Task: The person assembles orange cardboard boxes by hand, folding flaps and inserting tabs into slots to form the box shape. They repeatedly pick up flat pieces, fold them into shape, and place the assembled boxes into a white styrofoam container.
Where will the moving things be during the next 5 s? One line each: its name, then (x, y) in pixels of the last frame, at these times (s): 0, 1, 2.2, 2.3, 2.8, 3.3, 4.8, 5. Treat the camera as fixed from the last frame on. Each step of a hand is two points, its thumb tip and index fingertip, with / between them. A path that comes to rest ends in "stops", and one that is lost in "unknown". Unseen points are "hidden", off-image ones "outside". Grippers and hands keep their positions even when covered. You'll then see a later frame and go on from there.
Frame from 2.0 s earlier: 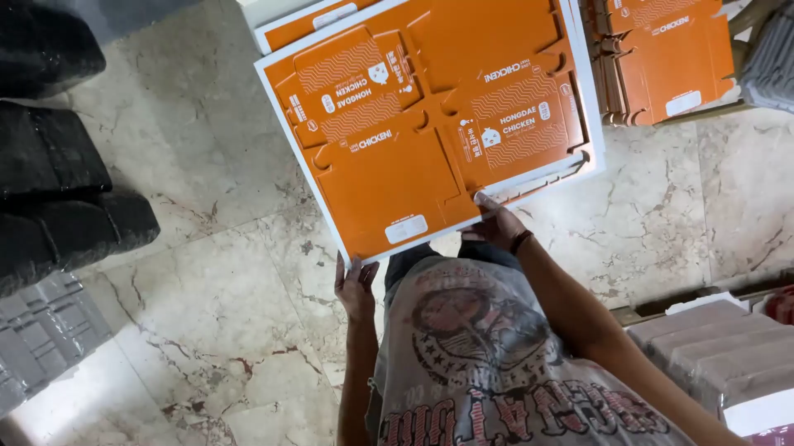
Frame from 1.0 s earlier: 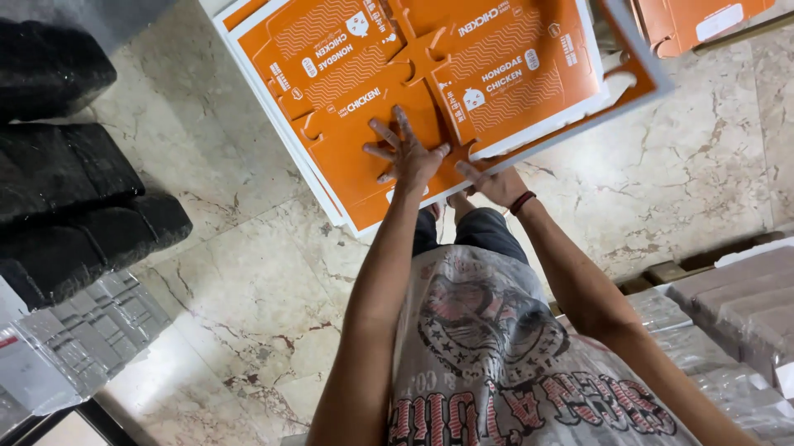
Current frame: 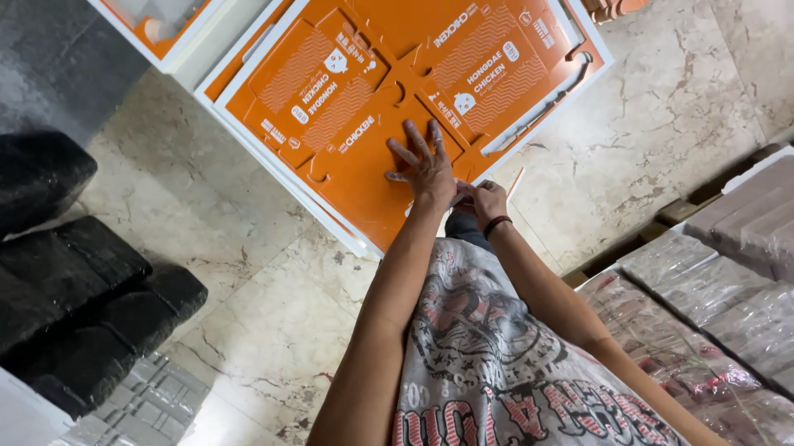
orange die-cut sheet frame with white border: (403, 77) (403, 82) (401, 88) (399, 96) (402, 96) (406, 91) (407, 73) (399, 73)
left hand: (455, 182)/(432, 124) (458, 172)/(427, 124) (376, 223)/(402, 184) (377, 223)/(403, 184) (381, 230)/(401, 184) (370, 223)/(403, 185) (337, 187)/(290, 167) (323, 173)/(281, 154)
right hand: (458, 179)/(469, 190) (462, 164)/(465, 170) (394, 227)/(402, 234) (390, 236)/(397, 238) (378, 249)/(380, 251) (376, 237)/(373, 252) outside outside

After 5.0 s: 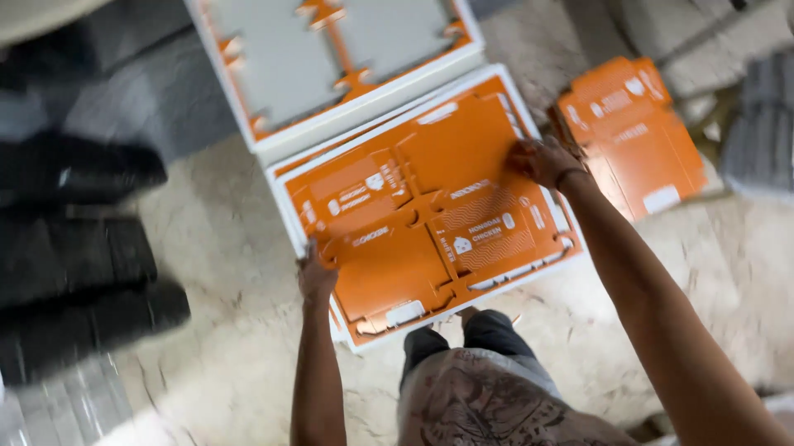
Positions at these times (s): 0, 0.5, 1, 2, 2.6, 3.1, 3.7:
orange die-cut sheet frame with white border: (424, 208) (426, 213) (427, 219) (441, 200) (437, 193) (443, 206) (405, 162)
bunch of flat orange box blanks: (370, 238) (382, 235) (385, 242) (371, 226) (380, 224) (388, 249) (388, 249)
left hand: (337, 260)/(311, 234) (332, 265)/(322, 245) (324, 281)/(316, 245) (317, 255)/(307, 230) (325, 270)/(314, 235) (339, 268)/(322, 244) (277, 238)/(270, 206)
right hand: (516, 168)/(508, 160) (538, 172)/(534, 153) (551, 162)/(551, 148) (593, 151)/(592, 112) (617, 137)/(590, 106) (600, 150)/(581, 121) (585, 90)/(562, 59)

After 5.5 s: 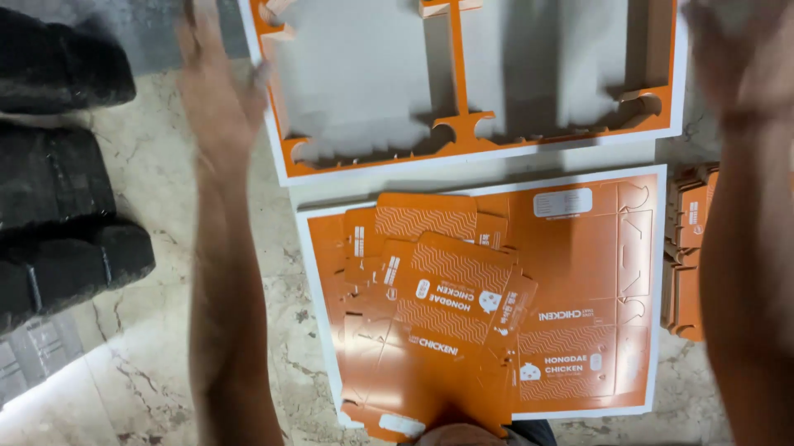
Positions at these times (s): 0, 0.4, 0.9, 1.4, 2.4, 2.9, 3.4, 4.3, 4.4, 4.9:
bunch of flat orange box blanks: (432, 337) (434, 327) (429, 311) (438, 303) (434, 343) (437, 364) (404, 337) (739, 312) (765, 306) (747, 255)
left hand: (268, 62)/outside (393, 370)/(343, 341) (397, 363)/(350, 329) (423, 249)/(411, 181) (340, 349)/(360, 307) (321, 375)/(309, 317) (300, 358)/(293, 317) outside outside (781, 351)/(779, 336)
right hand: (700, 14)/(739, 20) (504, 367)/(535, 330) (550, 378)/(561, 340) (504, 434)/(496, 437) outside outside outside outside outside (693, 383)/(678, 385)

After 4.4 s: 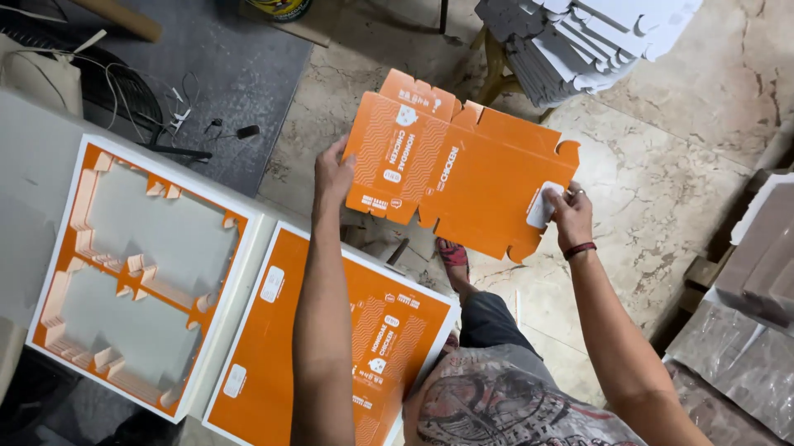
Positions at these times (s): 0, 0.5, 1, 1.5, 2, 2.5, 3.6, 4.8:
bunch of flat orange box blanks: (459, 170) (443, 144) stops
orange printed sheets with white border: (347, 353) (347, 353) (347, 353) (331, 342) (336, 342) (323, 357) stops
left hand: (355, 158)/(349, 137) (401, 238)/(402, 226) (313, 445)/outside outside outside outside outside outside
right hand: (548, 189)/(554, 182) (532, 227)/(545, 230) (462, 275)/(467, 272) (449, 276)/(454, 266) (445, 286)/(459, 275) (439, 302)/(455, 296) (429, 309)/(448, 288) (415, 320)/(433, 290)

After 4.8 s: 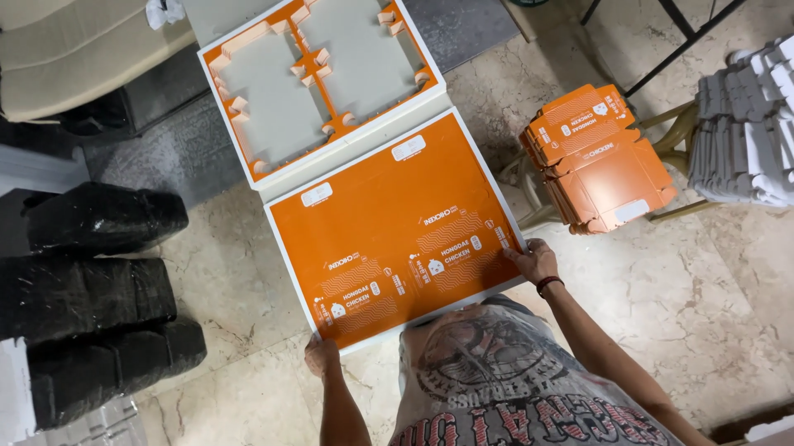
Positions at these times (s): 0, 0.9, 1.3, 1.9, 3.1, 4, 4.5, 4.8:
orange printed sheets with white border: (392, 227) (392, 231) (398, 235) (393, 259) (395, 245) (390, 252) (388, 244) (386, 244)
left hand: (323, 346)/(328, 332) (324, 337)/(319, 329) (322, 338)/(316, 330) (322, 365)/(322, 358) (328, 331)/(301, 328) (468, 293)/(461, 240) (461, 287)/(462, 246) (487, 250)/(466, 208)
right hand: (504, 248)/(528, 243) (469, 245)/(496, 255) (496, 261)/(511, 258) (530, 263)/(541, 259) (495, 280)/(492, 279) (485, 283)/(489, 301) (524, 281)/(516, 276) (501, 260)/(515, 272)

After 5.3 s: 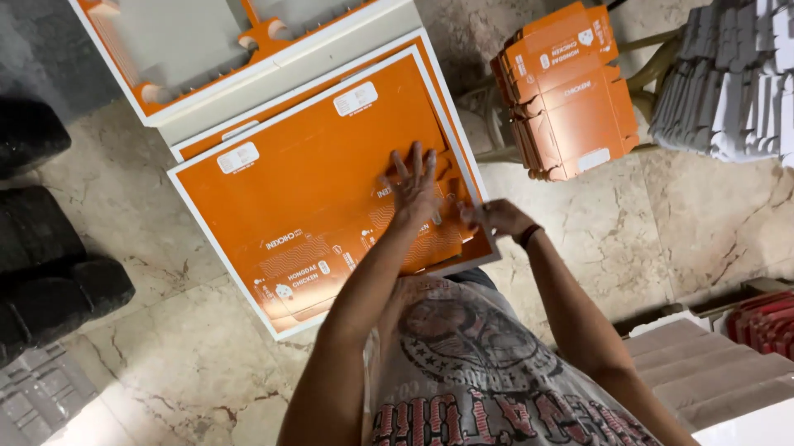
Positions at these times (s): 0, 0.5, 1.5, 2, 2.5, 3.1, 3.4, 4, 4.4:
left hand: (441, 200)/(431, 152) (446, 161)/(400, 121) (421, 180)/(410, 139) (366, 274)/(379, 244) (377, 232)/(375, 198) (337, 302)/(333, 249) (348, 301)/(338, 248) (341, 293)/(334, 246) (330, 244)/(328, 214)
right hand: (465, 213)/(472, 221) (461, 157)/(452, 184) (453, 203)/(469, 211) (413, 269)/(415, 266) (370, 271)/(375, 268) (347, 298)/(359, 304) (342, 296)/(356, 307) (359, 284)/(365, 293) (332, 293)/(346, 288)

